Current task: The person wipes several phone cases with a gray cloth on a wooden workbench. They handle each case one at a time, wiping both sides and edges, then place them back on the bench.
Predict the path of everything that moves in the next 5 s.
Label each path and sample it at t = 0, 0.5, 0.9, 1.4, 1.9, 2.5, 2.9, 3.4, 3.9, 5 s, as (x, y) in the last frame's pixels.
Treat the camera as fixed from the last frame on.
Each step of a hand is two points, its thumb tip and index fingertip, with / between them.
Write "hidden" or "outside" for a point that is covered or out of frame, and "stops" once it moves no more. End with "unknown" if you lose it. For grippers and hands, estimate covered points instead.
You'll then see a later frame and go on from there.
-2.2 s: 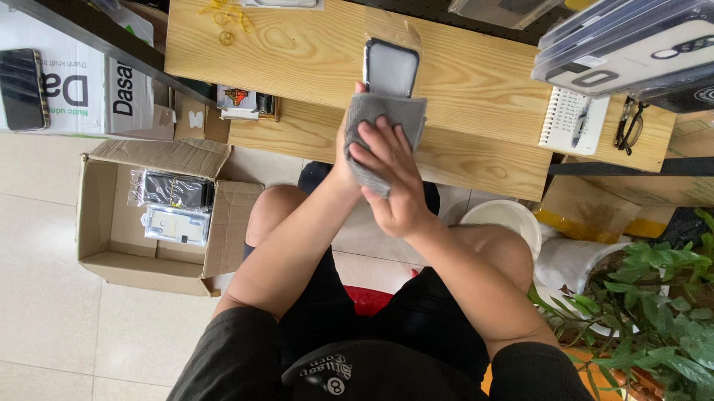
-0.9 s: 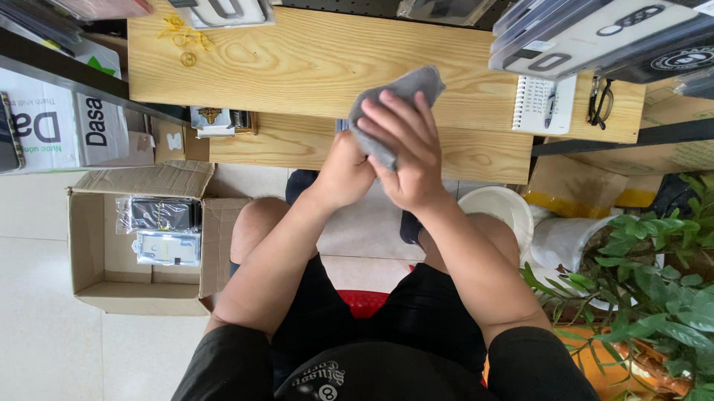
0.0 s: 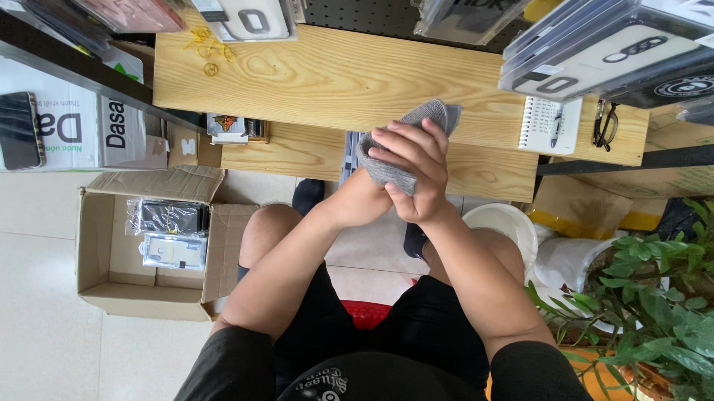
gray cloth: (411, 139) (426, 130) (438, 122) (438, 120) (401, 116) (401, 139) (395, 165) (389, 156) (407, 144) (403, 121)
white floral phone case in plastic sleeve: hidden (408, 167) (377, 161) (396, 189) (372, 159) (360, 134) (335, 119) (329, 113) (366, 135) (376, 145)
left hand: (398, 166)/(420, 141) (400, 186)/(434, 139) (381, 149)/(385, 82) (401, 183)/(417, 116) (369, 133)/(370, 76) (360, 85)/(355, 97) (323, 80)/(325, 78) (311, 78)/(313, 79) (366, 88)/(357, 97) (384, 105)/(368, 103)
right hand: (387, 185)/(367, 149) (462, 120)/(437, 122) (452, 140)/(425, 146) (452, 116)/(435, 89) (399, 149)/(395, 115) (401, 150)/(391, 121) (401, 165)/(381, 144) (390, 174)/(384, 148) (403, 143)/(397, 120) (396, 142)/(395, 115)

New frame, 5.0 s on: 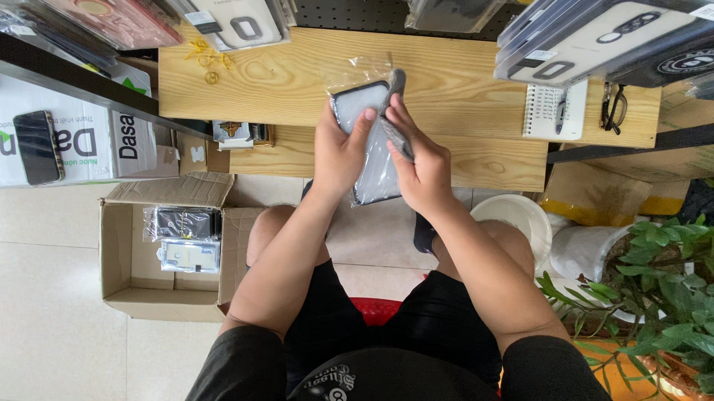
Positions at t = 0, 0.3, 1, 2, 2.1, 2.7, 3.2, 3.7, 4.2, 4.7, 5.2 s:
gray cloth: (396, 117) (434, 104) (398, 117) (436, 106) (437, 111) (401, 102) (434, 115) (419, 119) (415, 115) (377, 121) (414, 122)
white floral phone case in plastic sleeve: (370, 143) (389, 159) (377, 132) (405, 167) (405, 164) (378, 180) (386, 153) (393, 160) (380, 149) (351, 119) (367, 142)
left hand: (375, 102)/(361, 101) (409, 125)/(388, 123) (361, 89)/(401, 96) (397, 120)/(436, 125) (394, 118)/(431, 115) (347, 127)/(395, 128) (390, 153)/(403, 101) (397, 157)/(413, 155) (360, 104)/(380, 86) (321, 95)/(359, 67) (332, 96)/(359, 76)
right hand: (391, 138)/(388, 111) (452, 100)/(437, 95) (398, 155)/(376, 123) (429, 127)/(428, 86) (436, 124)/(438, 86) (372, 160)/(369, 122) (448, 123)/(439, 92) (406, 137)/(393, 109) (414, 138)/(405, 102) (349, 180)/(341, 145) (437, 126)/(424, 112)

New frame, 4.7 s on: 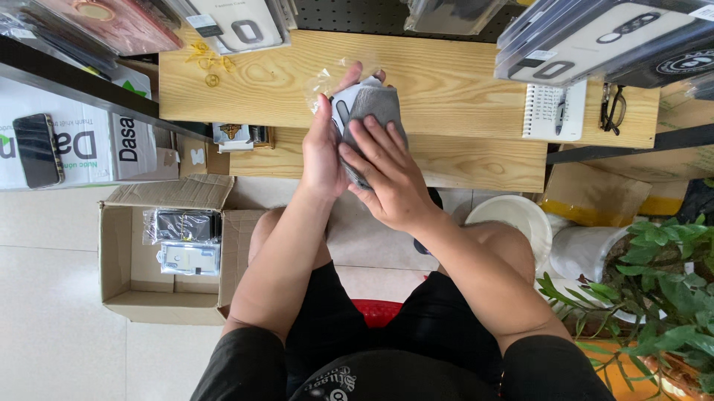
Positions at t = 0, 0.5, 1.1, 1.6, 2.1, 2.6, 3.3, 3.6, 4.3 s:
gray cloth: (376, 123) (413, 123) (362, 125) (380, 141) (426, 126) (422, 129) (417, 140) (425, 133) (413, 136)
white floral phone case in plastic sleeve: (350, 120) (366, 143) (351, 111) (314, 107) (354, 95) (349, 94) (350, 90) (363, 95) (339, 84)
left hand: (321, 96)/(358, 68) (331, 97)/(358, 77) (311, 90)/(352, 66) (246, 80)/(276, 46) (370, 106)/(358, 83) (361, 110)/(355, 95) (358, 106)/(355, 95) (372, 111)/(373, 107) (341, 102)/(344, 99)
right hand: (348, 181)/(341, 146) (436, 127)/(423, 114) (340, 188)/(324, 154) (388, 164)/(369, 133) (438, 127)/(431, 90) (433, 125)/(425, 99) (441, 108)/(423, 113) (442, 103)/(421, 110) (417, 105)/(416, 116)

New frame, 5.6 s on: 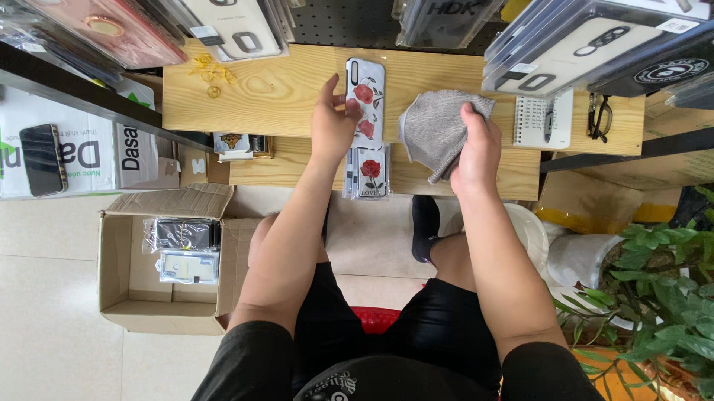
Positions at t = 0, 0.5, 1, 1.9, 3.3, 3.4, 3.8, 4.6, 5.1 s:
gray cloth: (440, 131) (433, 131) (425, 125) (411, 124) (402, 142) (406, 135) (417, 130) (417, 109) (425, 105)
left hand: (354, 104)/(335, 79) (382, 130)/(378, 101) (397, 129)/(387, 105) (373, 110)/(366, 103) (363, 109)/(366, 123) (369, 111)/(369, 118) (382, 120)/(381, 112) (379, 146)/(378, 150) (385, 184)/(353, 165)
right hand: (465, 101)/(460, 105) (464, 101)/(455, 101) (446, 95)/(440, 99) (439, 102)/(437, 123) (437, 108)/(444, 118) (437, 109)/(442, 118) (454, 114)/(460, 117) (446, 96)/(433, 89) (452, 93)/(442, 84)

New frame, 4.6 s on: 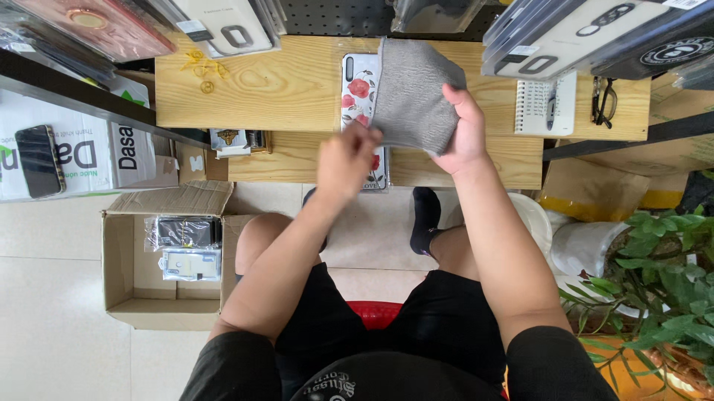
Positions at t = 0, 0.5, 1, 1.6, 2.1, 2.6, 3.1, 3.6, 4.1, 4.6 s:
gray cloth: (415, 98) (423, 94) (426, 98) (448, 84) (442, 105) (453, 91) (459, 90) (391, 94) (358, 134) (432, 120)
red rose LOVE phone case in plastic sleeve: (375, 166) (375, 158) (375, 162) (420, 221) (425, 73) (378, 82) (393, 86) (396, 83) (339, 67) (349, 76)
left hand: (377, 138)/(376, 143) (386, 176)/(353, 158) (369, 180)/(347, 172) (383, 237)/(379, 204) (364, 131)/(345, 66) (358, 115)/(349, 80) (380, 134)/(375, 91) (357, 140)/(370, 98) (318, 102)/(313, 65) (334, 105)/(326, 68)
right hand: (444, 84)/(432, 77) (450, 80)/(441, 72) (452, 81)/(444, 74) (451, 75)/(442, 86) (443, 102)/(437, 107) (466, 102)/(455, 93) (458, 113)/(452, 97) (367, 150)/(371, 97) (342, 185)/(333, 146) (442, 134)/(422, 120)

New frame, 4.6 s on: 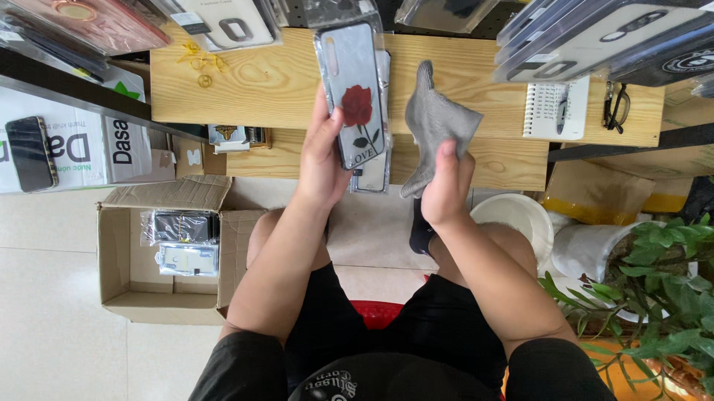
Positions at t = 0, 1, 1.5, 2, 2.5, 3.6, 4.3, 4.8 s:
gray cloth: (437, 126) (387, 120) (471, 100) (415, 138) (416, 132) (391, 157) (414, 129) (378, 143)
red rose LOVE phone case in plastic sleeve: (353, 97) (383, 83) (420, 141) (333, 87) (384, 114) (346, 91) (357, 91) (371, 90)
left hand: (335, 109)/(327, 68) (356, 125)/(368, 92) (401, 154)/(413, 117) (352, 129)/(315, 79) (393, 155)/(379, 96) (360, 130)/(336, 79) (350, 112)/(343, 77) (328, 111)/(354, 79)
right hand: (447, 141)/(427, 125) (362, 177)/(362, 124) (480, 110)/(467, 74) (415, 161)/(410, 115) (408, 149)/(419, 99) (388, 162)/(391, 121) (410, 165)/(408, 121) (342, 192)/(344, 146)

